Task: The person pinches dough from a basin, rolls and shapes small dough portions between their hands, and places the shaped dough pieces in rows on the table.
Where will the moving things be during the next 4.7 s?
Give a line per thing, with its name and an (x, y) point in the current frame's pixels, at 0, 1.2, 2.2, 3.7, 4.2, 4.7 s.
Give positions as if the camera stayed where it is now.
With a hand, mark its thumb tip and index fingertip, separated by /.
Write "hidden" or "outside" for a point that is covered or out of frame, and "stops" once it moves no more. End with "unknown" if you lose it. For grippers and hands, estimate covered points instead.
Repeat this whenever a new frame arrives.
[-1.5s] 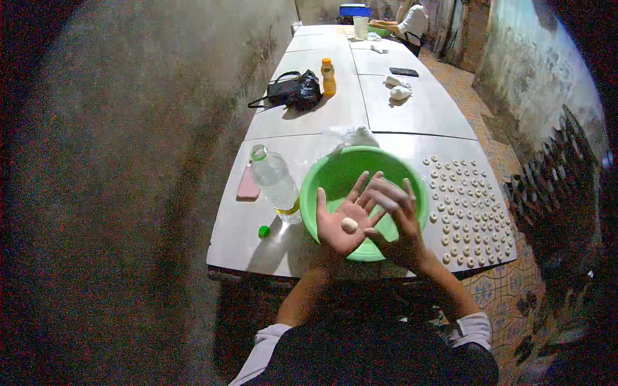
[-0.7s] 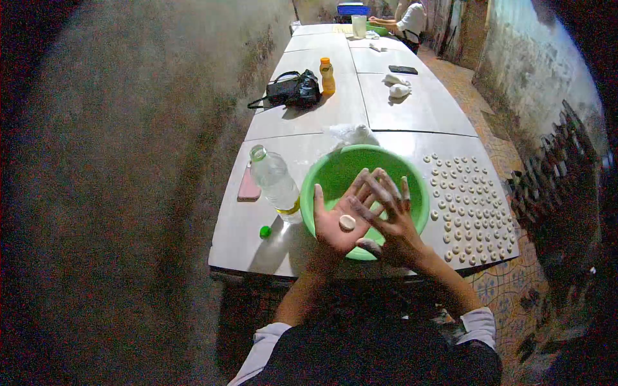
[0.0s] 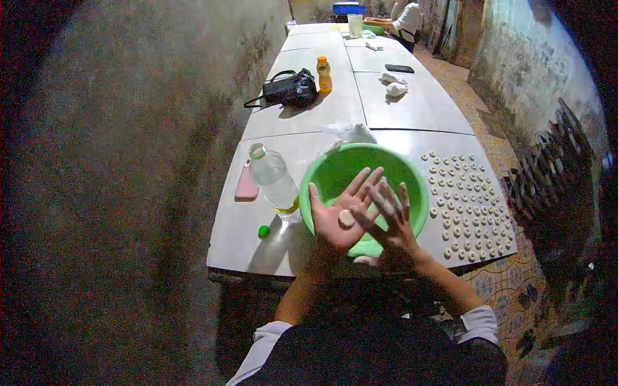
left hand: (309, 178)/(371, 166) (304, 184)/(366, 164) (352, 186)/(386, 171) (344, 192)/(363, 180) (340, 183)/(368, 172) (331, 181)/(370, 169)
right hand: (348, 254)/(344, 212) (356, 224)/(359, 207) (355, 197)/(351, 168) (346, 207)/(346, 174) (356, 237)/(352, 203) (358, 245)/(353, 205)

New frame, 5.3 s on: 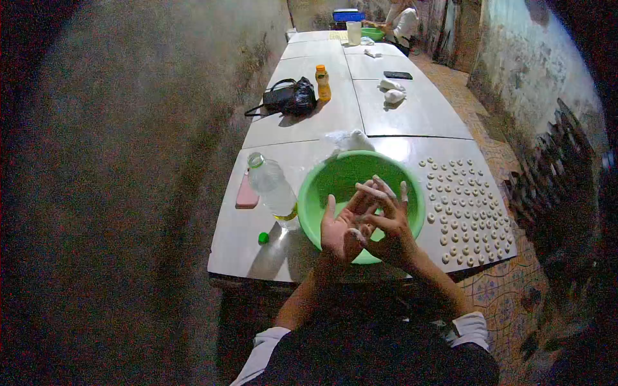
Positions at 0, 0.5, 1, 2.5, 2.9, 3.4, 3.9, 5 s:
left hand: (329, 189)/(369, 181) (334, 193)/(356, 178) (331, 192)/(361, 179) (315, 195)/(358, 178) (313, 192)/(365, 180) (316, 191)/(369, 182) (323, 193)/(369, 189) (323, 192)/(375, 188)
right hand: (354, 229)/(357, 219) (352, 248)/(346, 220) (355, 249)/(354, 214) (347, 256)/(346, 219) (348, 253)/(348, 213) (357, 226)/(359, 213) (362, 226)/(354, 217) (356, 261)/(349, 223)

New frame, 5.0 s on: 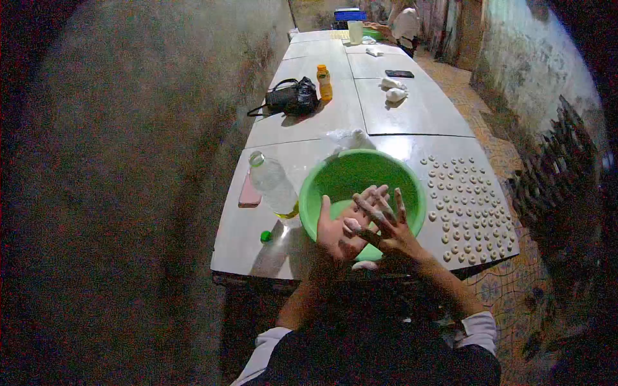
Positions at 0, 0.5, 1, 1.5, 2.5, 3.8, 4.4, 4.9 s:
small white dough piece: (351, 226) (349, 227) (352, 225) (350, 226) (349, 227) (359, 235) (353, 237) (342, 229)
left hand: (323, 189)/(374, 185) (320, 193)/(370, 184) (335, 198)/(376, 200) (331, 191)/(373, 190) (318, 188)/(374, 182) (315, 214)/(370, 187) (310, 212)/(365, 188) (293, 209)/(348, 176)
right hand: (355, 258)/(348, 220) (355, 260)/(351, 217) (363, 235)/(354, 221) (357, 234)/(352, 218) (357, 265)/(350, 218) (363, 260)/(367, 220) (357, 268)/(355, 227) (344, 237)/(356, 222)

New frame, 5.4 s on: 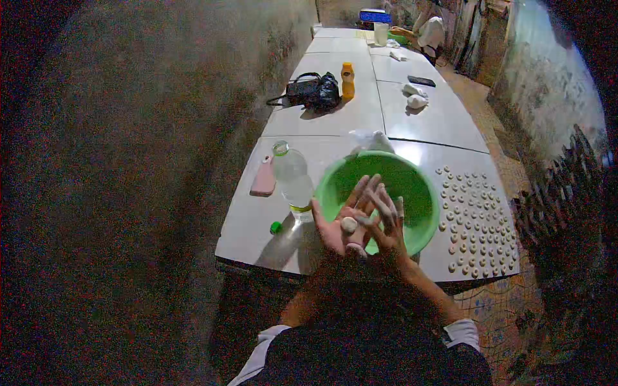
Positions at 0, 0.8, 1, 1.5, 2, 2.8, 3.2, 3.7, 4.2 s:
small white dough piece: (349, 225) (360, 219) (361, 218) (362, 220) (364, 229) (367, 235) (367, 233) (366, 233) (369, 237)
left hand: (307, 195)/(365, 174) (329, 181)/(386, 177) (331, 180)/(390, 178) (336, 183)/(391, 184) (333, 189)/(391, 186) (335, 196)/(394, 193) unknown
right hand: (351, 239)/(357, 215) (355, 256)/(357, 215) (358, 256)/(359, 214) (359, 250)/(362, 209) (365, 253)/(368, 227) (363, 253)/(372, 231) (367, 245)/(369, 229) (373, 242)/(370, 226) (377, 235)/(378, 227)

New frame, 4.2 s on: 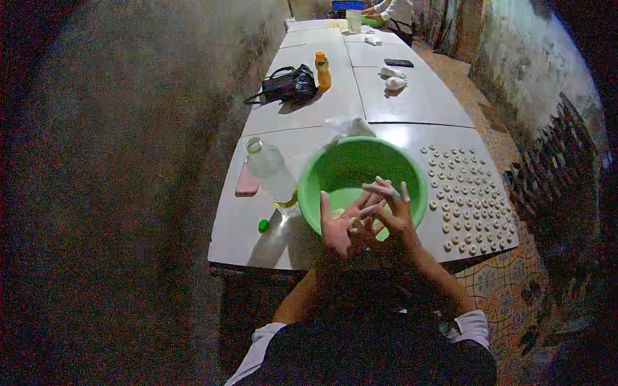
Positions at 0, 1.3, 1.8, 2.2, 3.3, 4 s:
left hand: (319, 188)/(376, 185) (308, 182)/(369, 167) (311, 184)/(371, 170) (314, 185)/(372, 171) (311, 182)/(367, 167) (301, 182)/(358, 161)

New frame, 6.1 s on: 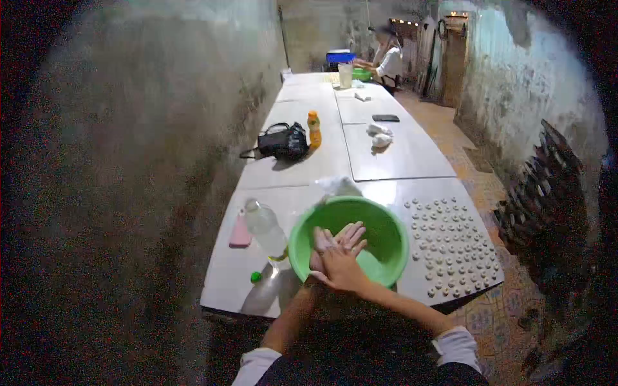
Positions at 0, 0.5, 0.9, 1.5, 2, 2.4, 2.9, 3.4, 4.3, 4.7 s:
small white dough piece: hidden hidden hidden (340, 253) (337, 259) (334, 264) stops
left hand: (321, 234)/(351, 224) (323, 233)/(356, 227) (319, 235)/(351, 225) (331, 231)/(355, 222) (322, 229)/(350, 217) (317, 231)/(351, 218) (300, 233)/(352, 218) (296, 233)/(351, 219) (291, 241)/(348, 218) (294, 241)/(349, 221)
right hand: (311, 262)/(316, 229) (306, 247)/(312, 224) (311, 262)/(315, 233) (352, 248)/(352, 221) (342, 271)/(339, 252) (334, 294)/(332, 259) (334, 300)/(334, 258) (336, 299)/(334, 257) (343, 275)/(347, 259) (335, 294)/(336, 258)

